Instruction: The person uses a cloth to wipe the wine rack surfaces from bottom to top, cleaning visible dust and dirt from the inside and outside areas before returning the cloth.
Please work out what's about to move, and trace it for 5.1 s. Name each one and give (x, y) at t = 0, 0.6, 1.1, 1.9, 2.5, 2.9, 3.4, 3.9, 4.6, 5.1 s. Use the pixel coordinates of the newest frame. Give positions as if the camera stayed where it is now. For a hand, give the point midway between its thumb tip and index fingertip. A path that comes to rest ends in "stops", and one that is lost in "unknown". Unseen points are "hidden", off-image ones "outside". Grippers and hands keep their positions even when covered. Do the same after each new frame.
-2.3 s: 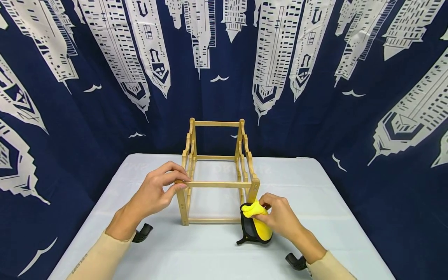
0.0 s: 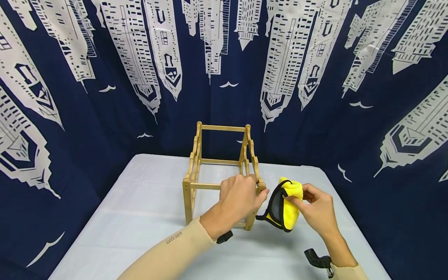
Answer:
wooden wine rack: (222, 175) (217, 175) (220, 171) (237, 170) (247, 173) stops
yellow and black cloth: (283, 205) (286, 208) (286, 208) (273, 212) (244, 224) (218, 226) (215, 226) (238, 224) (269, 223) (265, 221)
left hand: (266, 191) (251, 196) (228, 194) (212, 182) (212, 176) (212, 176) (213, 176) (211, 176) (208, 175) (207, 174)
right hand: (294, 195) (296, 199) (295, 199) (280, 204) (245, 216) (223, 220) (220, 219) (244, 216) (274, 215) (268, 215)

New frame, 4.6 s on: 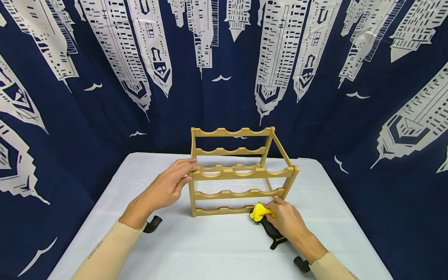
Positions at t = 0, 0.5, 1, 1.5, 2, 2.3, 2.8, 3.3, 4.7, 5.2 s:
yellow and black cloth: (265, 219) (261, 217) (236, 221) (208, 222) (204, 220) (200, 211) (212, 205) (234, 205) (231, 206) (202, 207)
right hand: (270, 211) (263, 211) (240, 215) (210, 218) (207, 215) (205, 207) (217, 200) (240, 199) (237, 203) (208, 202)

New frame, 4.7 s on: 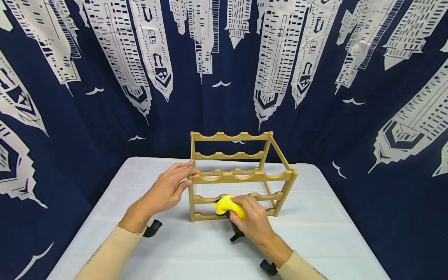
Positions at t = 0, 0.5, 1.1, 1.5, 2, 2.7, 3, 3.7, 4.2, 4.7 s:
yellow and black cloth: (230, 210) (202, 210) (204, 199) (202, 191) (220, 191) (258, 191) (282, 190) (264, 189) (232, 189) (201, 193)
right hand: (237, 206) (208, 206) (210, 193) (208, 184) (226, 183) (265, 182) (291, 180) (272, 180) (238, 180) (207, 188)

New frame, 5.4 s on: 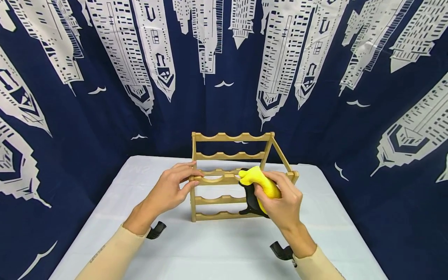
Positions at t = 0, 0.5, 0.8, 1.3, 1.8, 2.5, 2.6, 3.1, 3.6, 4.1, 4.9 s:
yellow and black cloth: (257, 189) (308, 167) (317, 165) (281, 181) (256, 181) (234, 180) (229, 181) (228, 181) (233, 181) (247, 181) (227, 167)
right hand: (264, 179) (319, 155) (331, 156) (287, 174) (260, 177) (239, 175) (235, 176) (232, 180) (238, 184) (253, 184) (235, 170)

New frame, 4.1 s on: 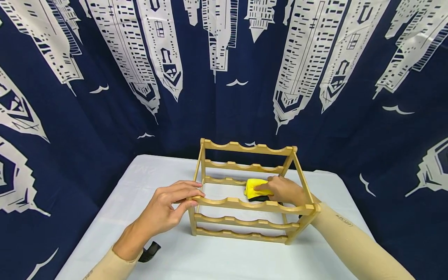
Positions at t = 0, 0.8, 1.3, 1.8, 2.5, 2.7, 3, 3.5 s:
yellow and black cloth: (258, 190) (237, 174) (258, 174) (257, 173) (234, 159) (238, 158) (250, 159) (268, 167)
right hand: (265, 194) (246, 179) (267, 178) (268, 180) (244, 166) (247, 163) (259, 164) (275, 171)

